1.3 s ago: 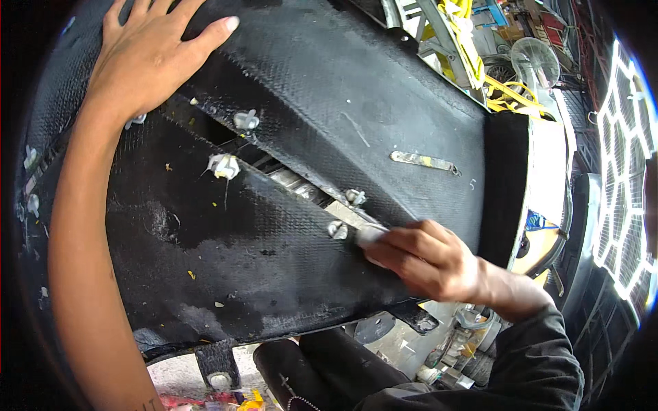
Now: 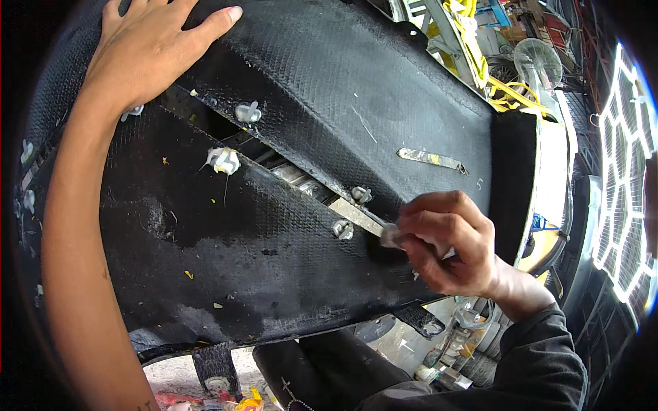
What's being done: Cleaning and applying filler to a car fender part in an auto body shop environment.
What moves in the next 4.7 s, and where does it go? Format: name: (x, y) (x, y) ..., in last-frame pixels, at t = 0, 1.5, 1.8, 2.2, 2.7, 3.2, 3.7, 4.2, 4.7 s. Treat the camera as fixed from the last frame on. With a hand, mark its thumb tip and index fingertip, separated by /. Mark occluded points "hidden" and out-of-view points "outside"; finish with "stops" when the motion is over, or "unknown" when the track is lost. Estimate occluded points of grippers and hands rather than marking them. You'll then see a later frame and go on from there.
small white rag: (392, 237) (393, 243) (460, 206) (405, 242) (276, 180) (345, 236) (357, 213) (349, 195) (369, 187)
left hand: (235, 18)/outside (242, 7)/outside (239, 7)/outside (244, 2)/outside (239, 12)/outside (242, 18)/outside (235, 18)/outside (236, 17)/outside (241, 16)/outside
right hand: (404, 245)/(395, 233) (388, 242)/(391, 234) (462, 186)/(464, 169) (390, 247)/(389, 231) (322, 191)/(287, 178) (377, 239)/(348, 232) (334, 219)/(351, 197) (336, 200)/(339, 187) (334, 192)/(352, 183)

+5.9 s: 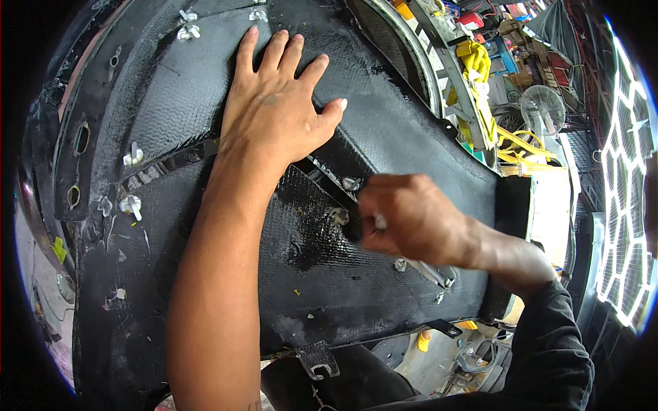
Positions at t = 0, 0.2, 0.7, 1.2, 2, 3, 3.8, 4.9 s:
small white rag: (379, 221) (475, 207) (372, 239) (354, 227) (381, 254) (352, 229) (387, 252) (389, 250)
left hand: (332, 98)/(314, 53) (335, 99)/(319, 54) (334, 98)/(321, 51) (328, 100)/(315, 51) (341, 94)/(313, 46) (342, 98)/(312, 52) (341, 95)/(313, 48) (348, 97)/(318, 51)
right hand: (371, 222)/(378, 213) (454, 168)/(447, 166) (385, 244)/(372, 239) (378, 265)/(355, 253) (399, 265)/(379, 250) (379, 247)/(357, 233) (408, 256)/(391, 253) (389, 257)/(380, 248)

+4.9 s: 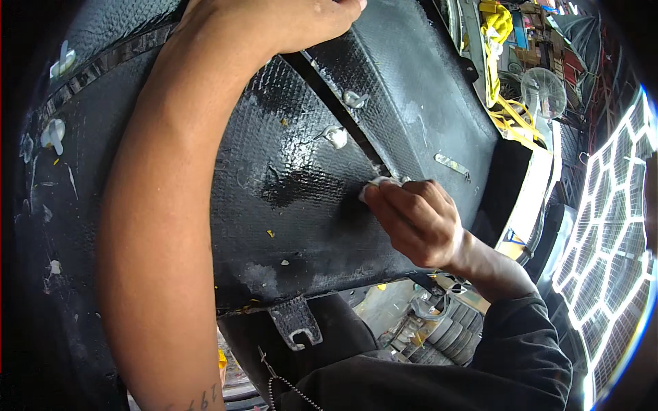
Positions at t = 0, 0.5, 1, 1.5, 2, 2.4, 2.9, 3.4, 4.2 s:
small white rag: (376, 187) (372, 149) (376, 186) (342, 147) (368, 188) (347, 160) (351, 175) (412, 187) (390, 219)
right hand: (374, 195)/(367, 184) (369, 186)/(354, 170) (390, 207)/(369, 186) (372, 183)/(343, 162) (379, 199)/(360, 180) (364, 183)/(346, 170) (374, 183)/(367, 181) (433, 188)/(421, 186) (381, 184)/(383, 178)

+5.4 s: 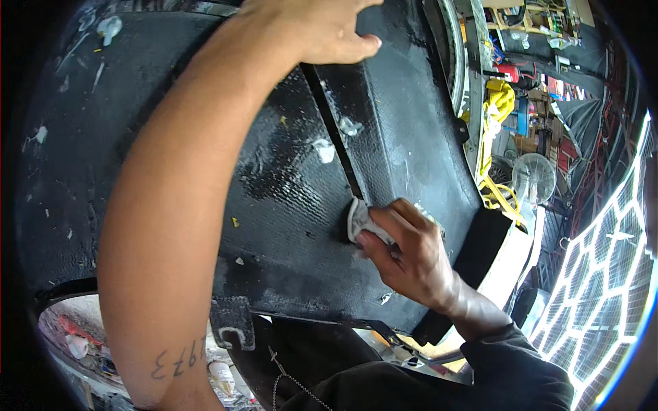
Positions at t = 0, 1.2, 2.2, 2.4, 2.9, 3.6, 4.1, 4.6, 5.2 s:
small white rag: (361, 222) (349, 200) (356, 218) (345, 195) (360, 205) (380, 167) (366, 160) (340, 155) (356, 212)
right hand: (363, 234)/(370, 214) (352, 181)/(356, 175) (358, 188)/(357, 177) (352, 173)/(354, 166) (357, 179)/(352, 173) (356, 166)/(356, 153) (355, 156)/(360, 148) (359, 153)/(357, 124) (359, 211)/(361, 194)

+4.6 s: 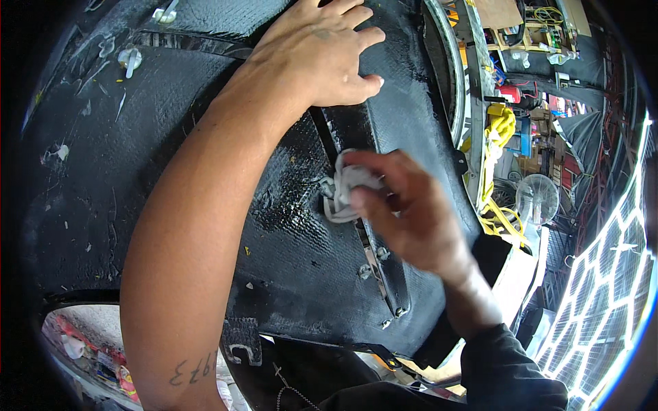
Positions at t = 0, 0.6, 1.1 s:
small white rag: (347, 189) (361, 242) (404, 281)
right hand: (366, 188)/(364, 160) (364, 241)/(367, 225) (413, 282)/(410, 272)

